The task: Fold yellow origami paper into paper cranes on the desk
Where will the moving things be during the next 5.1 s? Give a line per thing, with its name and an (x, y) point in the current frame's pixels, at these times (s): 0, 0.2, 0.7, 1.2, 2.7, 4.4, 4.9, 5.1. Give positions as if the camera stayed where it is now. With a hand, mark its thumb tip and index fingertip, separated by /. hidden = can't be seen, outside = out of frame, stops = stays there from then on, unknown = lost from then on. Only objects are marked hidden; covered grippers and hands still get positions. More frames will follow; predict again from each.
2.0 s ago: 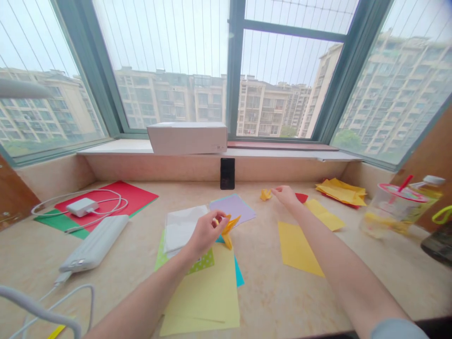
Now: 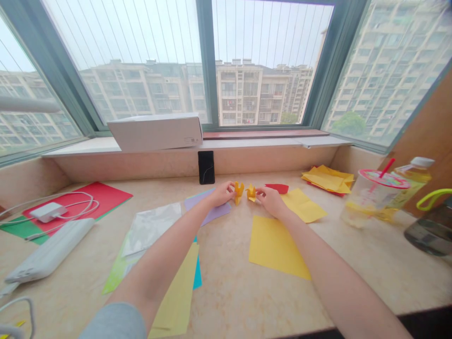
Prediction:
larger yellow paper crane: (238, 192) (240, 192) (239, 193) (237, 192) (236, 190) hidden hidden (231, 176)
smaller yellow paper crane: (251, 193) (252, 193) (251, 194) (251, 192) (250, 190) hidden (239, 175) (238, 175)

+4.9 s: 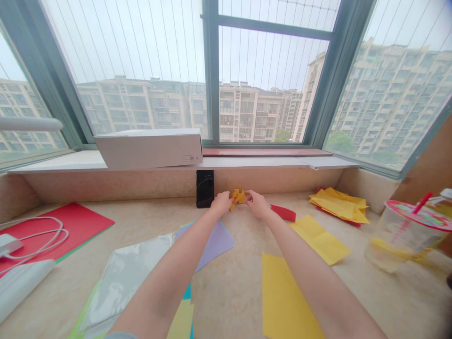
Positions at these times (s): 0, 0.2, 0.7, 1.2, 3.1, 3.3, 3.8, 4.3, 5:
creased yellow paper sheet: (319, 238) (319, 238) (319, 238) (319, 238) (319, 238) (307, 242) (313, 245) (182, 260) (174, 252)
smooth yellow paper square: (287, 299) (287, 299) (287, 299) (287, 299) (287, 299) (287, 299) (287, 299) outside outside

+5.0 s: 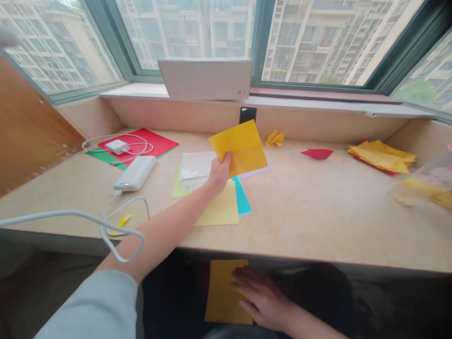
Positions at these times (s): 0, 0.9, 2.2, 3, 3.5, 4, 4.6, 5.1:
creased yellow paper sheet: (239, 149) (199, 130) (235, 159) stops
smooth yellow paper square: (230, 292) hidden (263, 184) (257, 171) (259, 189) (256, 198) (258, 198) (260, 198)
left hand: (232, 150)/(233, 152) (199, 135)/(199, 137) (254, 172)/(255, 171) (250, 168)/(242, 163) (262, 177)/(259, 188) (258, 173)/(257, 183) (255, 174)/(250, 187) (253, 174)/(252, 185)

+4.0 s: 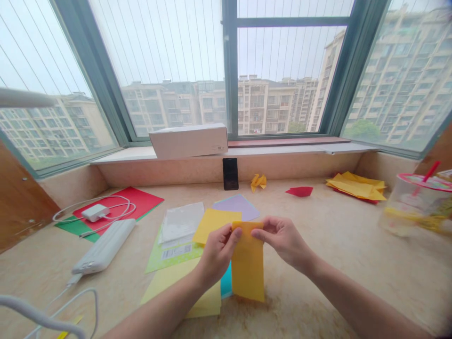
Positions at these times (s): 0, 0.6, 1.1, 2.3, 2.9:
right hand: (251, 233)/(252, 234) (253, 233)/(254, 235) (255, 230)/(253, 229) (259, 227)/(254, 232) (261, 223)/(257, 228)

